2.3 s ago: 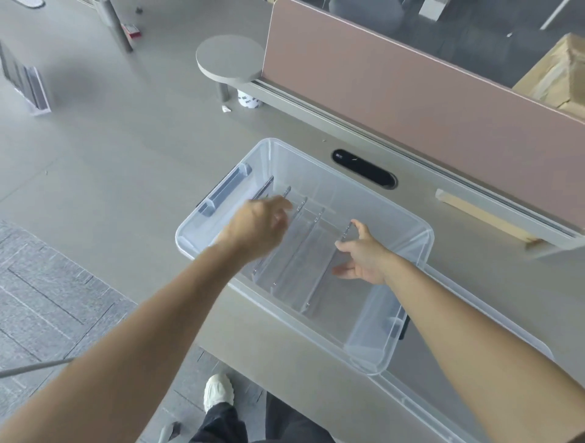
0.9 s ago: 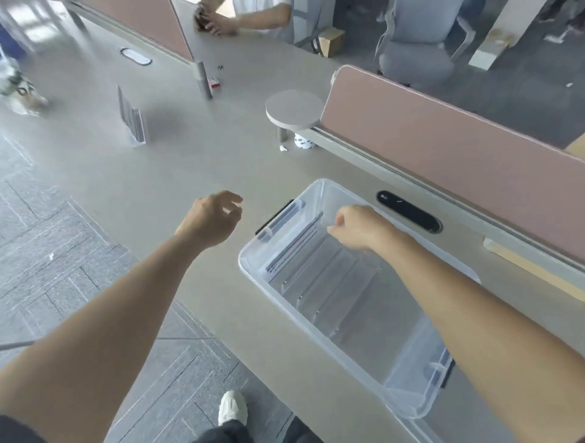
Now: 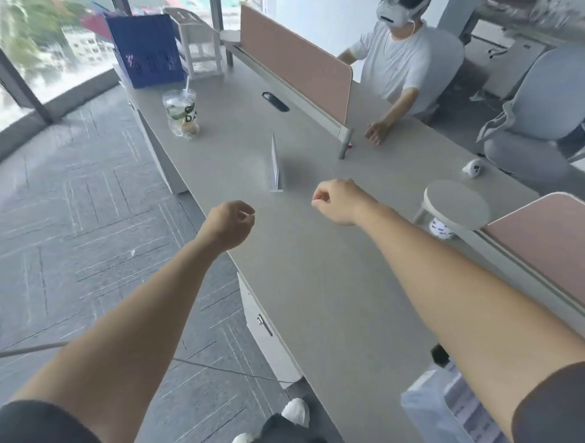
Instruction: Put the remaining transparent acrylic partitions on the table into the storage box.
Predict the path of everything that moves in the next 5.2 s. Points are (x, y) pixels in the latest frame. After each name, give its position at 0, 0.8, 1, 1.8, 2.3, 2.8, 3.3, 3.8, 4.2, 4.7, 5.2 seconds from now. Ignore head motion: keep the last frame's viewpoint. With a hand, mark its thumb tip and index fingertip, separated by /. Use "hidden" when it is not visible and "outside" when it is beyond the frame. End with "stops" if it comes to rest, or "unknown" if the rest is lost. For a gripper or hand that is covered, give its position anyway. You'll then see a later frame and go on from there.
clear acrylic partition with label: (275, 166) (275, 166) (276, 163) (326, 145) (466, 182) outside outside outside outside outside outside
left hand: (250, 217)/(255, 215) (275, 179)/(264, 172) (283, 179)/(267, 165) (303, 172)/(319, 154) (419, 209)/(458, 189) (523, 370)/outside outside outside outside outside (488, 377)/(494, 357)
right hand: (315, 200)/(315, 202) (280, 138)/(283, 137) (272, 133)/(279, 126) (332, 118)/(338, 118) (506, 141)/(515, 143) outside outside outside outside outside outside

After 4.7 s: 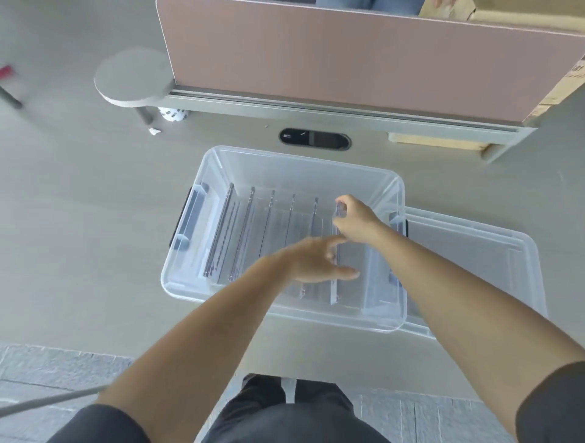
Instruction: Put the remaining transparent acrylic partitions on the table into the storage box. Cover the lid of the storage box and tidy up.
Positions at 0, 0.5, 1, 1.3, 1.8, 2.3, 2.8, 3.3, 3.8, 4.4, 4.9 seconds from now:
translucent plastic storage box lid: (468, 274) (468, 274) (468, 274) (468, 274) (468, 274) (468, 274) (455, 282) (463, 278) (557, 236) (579, 343) outside
left hand: (357, 274)/(348, 237) (219, 228)/(217, 207) (221, 221)/(203, 187) (222, 215)/(211, 194) (375, 198)/(383, 181) (471, 226)/(470, 196) (416, 238)/(415, 208) (429, 231)/(420, 207) (511, 190)/(506, 170) (525, 314)/(513, 298) (495, 305)/(486, 280)
right hand: (337, 219)/(336, 202) (332, 215)/(332, 202) (333, 215)/(334, 202) (335, 214)/(342, 198) (438, 204)/(431, 206) (538, 223)/(541, 206) (479, 244)/(486, 224) (490, 239)/(496, 225) outside outside (580, 335)/outside

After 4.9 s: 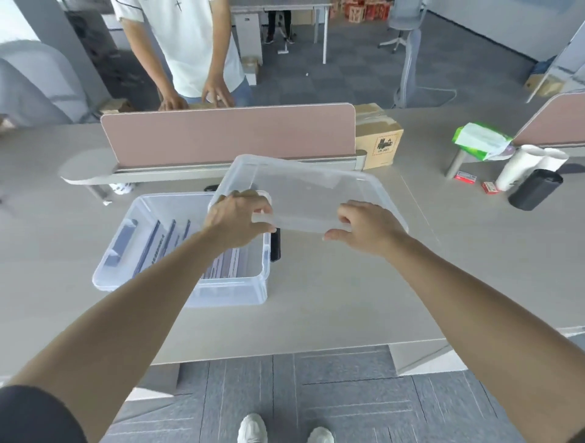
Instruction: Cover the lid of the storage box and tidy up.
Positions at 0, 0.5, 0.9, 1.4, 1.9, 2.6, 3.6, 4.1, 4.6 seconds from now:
translucent plastic storage box lid: (309, 195) (167, 225) (162, 234) (168, 236) (175, 237) (193, 236) stops
left hand: (274, 226)/(268, 215) (144, 261)/(141, 249) (136, 278)/(136, 268) (139, 287)/(135, 274) (149, 234)/(153, 224) (184, 231)/(183, 210) (139, 213)/(119, 219) (166, 216)/(118, 208) (162, 221)/(148, 203)
right hand: (323, 235)/(350, 225) (191, 257)/(216, 242) (184, 278)/(203, 265) (193, 288)/(210, 275) (192, 253)/(209, 255) (194, 233)/(205, 208) (247, 204)/(268, 210) (219, 212)/(277, 203) (212, 181)/(250, 182)

